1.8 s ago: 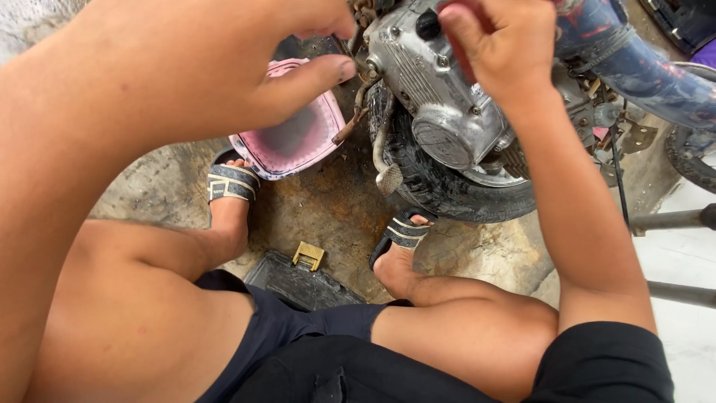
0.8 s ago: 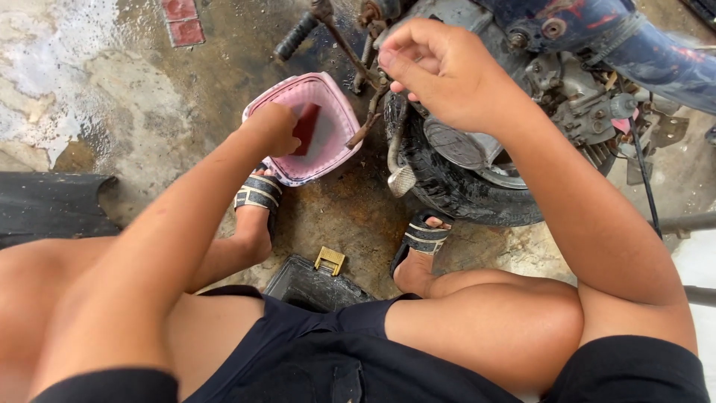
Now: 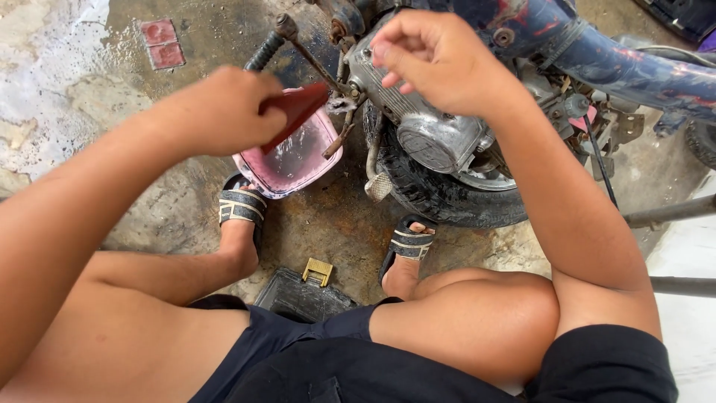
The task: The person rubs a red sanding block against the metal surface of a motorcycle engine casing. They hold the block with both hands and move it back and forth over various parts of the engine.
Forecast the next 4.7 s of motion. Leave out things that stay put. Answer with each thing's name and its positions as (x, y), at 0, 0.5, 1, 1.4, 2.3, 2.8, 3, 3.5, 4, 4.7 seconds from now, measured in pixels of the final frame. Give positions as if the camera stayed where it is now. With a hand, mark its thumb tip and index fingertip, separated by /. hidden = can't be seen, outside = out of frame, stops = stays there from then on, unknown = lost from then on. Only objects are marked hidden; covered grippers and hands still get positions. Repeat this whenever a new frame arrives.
folded red sandpaper: (293, 112) (370, 29) (369, 127) (370, 134) (390, 128) (385, 134) (390, 116) (385, 94) (371, 105) (380, 104)
left hand: (277, 116)/(274, 134) (368, 61)/(363, 57) (359, 149)/(357, 169) (362, 152)/(355, 173) (410, 113)/(364, 120) (414, 102)/(377, 121) (416, 78)/(374, 103) (396, 47)/(387, 65) (397, 71)/(393, 67) (374, 138)/(392, 102)
right hand: (377, 51)/(374, 58) (383, 31)/(404, 7) (393, 138)/(405, 95) (369, 179)/(355, 133) (368, 157)/(366, 150) (381, 158)/(393, 166) (380, 136)/(392, 139) (393, 101)/(455, 66) (416, 86)/(448, 58) (415, 101)/(446, 109)

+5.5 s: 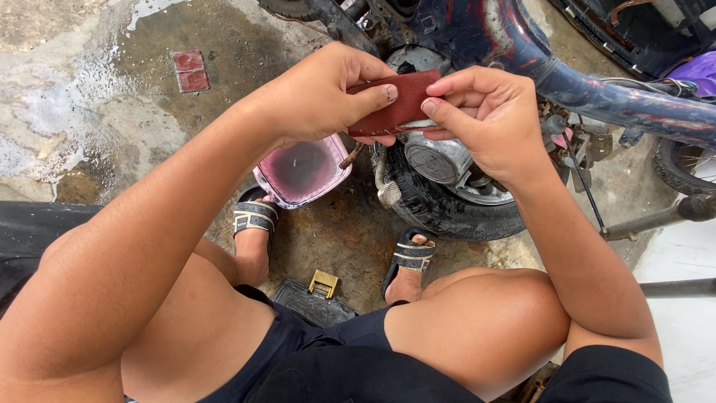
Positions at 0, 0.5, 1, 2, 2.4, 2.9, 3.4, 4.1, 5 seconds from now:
folded red sandpaper: (396, 105) (411, 93) (409, 75) (469, 83) (473, 99) (434, 119) (424, 123) (436, 123) (431, 123)
left hand: (395, 93)/(413, 106) (412, 99)/(422, 80) (403, 78)/(414, 65) (465, 80)/(468, 71) (381, 69)/(373, 48) (341, 91)/(330, 97) (345, 91)/(326, 97) stops
right hand: (424, 105)/(430, 98) (401, 124)/(450, 75) (404, 151)/(421, 75) (478, 71)/(472, 62) (472, 92)/(469, 92) (450, 115)/(433, 107) (435, 120)/(413, 109) (443, 117)/(420, 109) (442, 118)/(423, 108)

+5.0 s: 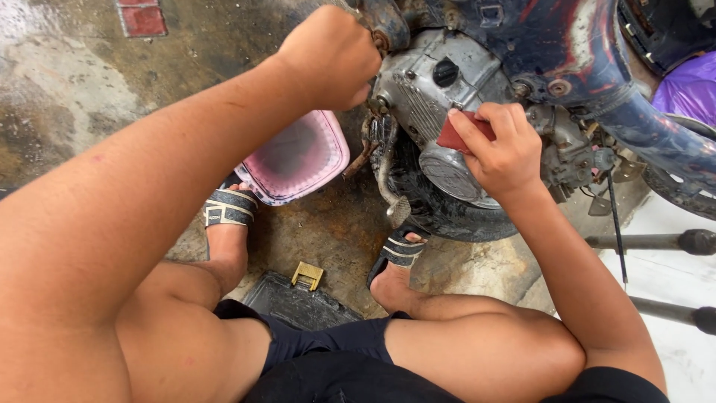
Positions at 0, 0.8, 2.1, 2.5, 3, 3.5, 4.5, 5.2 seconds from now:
folded red sandpaper: (462, 132) (474, 130) (451, 126) (451, 128) (450, 126) (448, 126) (475, 131) (456, 133)
right hand: (475, 126)/(456, 113) (489, 125)/(465, 114) (471, 127)/(454, 110) (471, 124)/(453, 111) (472, 125)/(452, 111) (467, 122)/(453, 109) (485, 128)/(468, 115) (446, 132)/(448, 116)

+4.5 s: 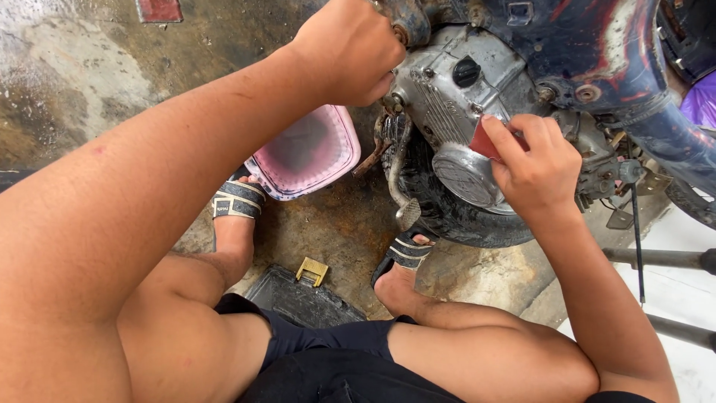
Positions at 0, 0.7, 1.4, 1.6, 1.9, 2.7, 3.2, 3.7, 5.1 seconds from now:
folded red sandpaper: (492, 139) (473, 141) (478, 145) (471, 142) (464, 139) (456, 132) (528, 135) (503, 167) (457, 151)
left hand: (384, 65)/(355, 70) (383, 70)/(356, 73) (381, 67)/(352, 69) (381, 72)/(359, 65) (377, 72)/(361, 62) (385, 68)/(356, 70) (513, 107)/(494, 83) (500, 199)/(492, 202) (451, 169)/(461, 149)
right hand: (503, 136)/(487, 122) (462, 139)/(466, 122) (465, 139)/(468, 125) (467, 133)/(467, 124) (464, 129)/(458, 118) (458, 119)/(453, 112) (569, 90)/(519, 134) (604, 113)/(518, 135) (457, 155)/(451, 147)

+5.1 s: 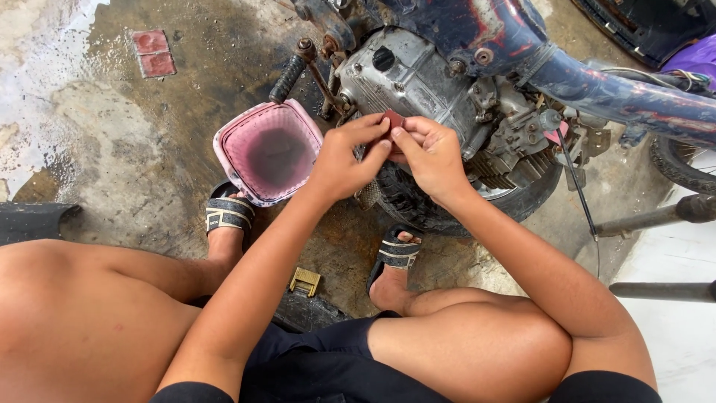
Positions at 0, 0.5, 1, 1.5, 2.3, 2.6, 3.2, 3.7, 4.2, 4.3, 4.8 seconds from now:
folded red sandpaper: (390, 123) (366, 103) (379, 100) (375, 100) (375, 98) (382, 103) (380, 97) (374, 79) (380, 77) (378, 71) (384, 82)
left hand: (385, 137)/(391, 119) (375, 90)/(376, 88) (391, 87)/(388, 85) (391, 78)/(387, 83) (394, 77)/(393, 79) (396, 80)/(395, 83) (396, 70)/(391, 79) (393, 59)/(390, 58) (402, 55)/(400, 54) (399, 50)/(398, 50) (400, 55)/(398, 63)
right hand: (393, 128)/(388, 123) (432, 67)/(425, 90) (432, 55)/(429, 83) (434, 53)/(428, 84) (434, 54)/(427, 85) (434, 53)/(431, 87) (434, 54)/(433, 88) (433, 54)/(425, 80) (434, 53)/(432, 86) stops

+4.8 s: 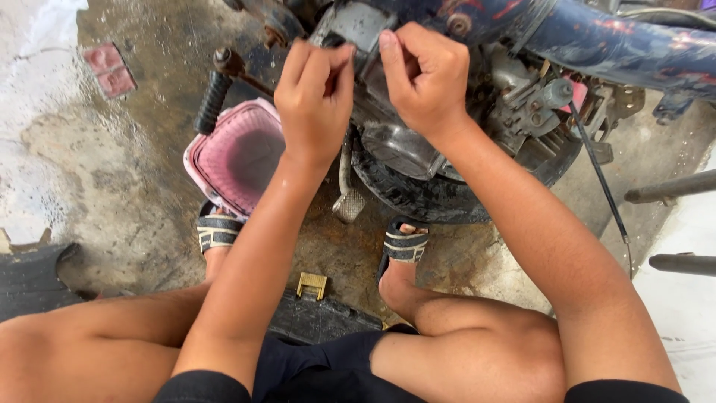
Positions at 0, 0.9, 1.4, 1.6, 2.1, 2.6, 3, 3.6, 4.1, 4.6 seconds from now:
folded red sandpaper: (332, 83) (322, 113) (331, 108) (330, 112) (334, 96) (341, 111) (342, 109) (344, 106) (374, 127) (325, 102)
left hand: (346, 46)/(345, 56) (315, 86)/(312, 90) (343, 93)/(329, 78) (343, 89)/(340, 103) (345, 82)/(323, 102) (353, 88)/(336, 112) (351, 84)/(341, 91) (349, 81)/(338, 101) (380, 93)/(382, 113) (338, 80)/(323, 98)
right hand: (387, 36)/(395, 71) (385, 35)/(394, 75) (385, 36)/(390, 71) (385, 35)/(389, 70) (384, 38)/(382, 64) (381, 36)/(394, 71) (385, 39)/(397, 74) (389, 42)/(398, 80) (382, 41)/(378, 66) (385, 38)/(377, 62)

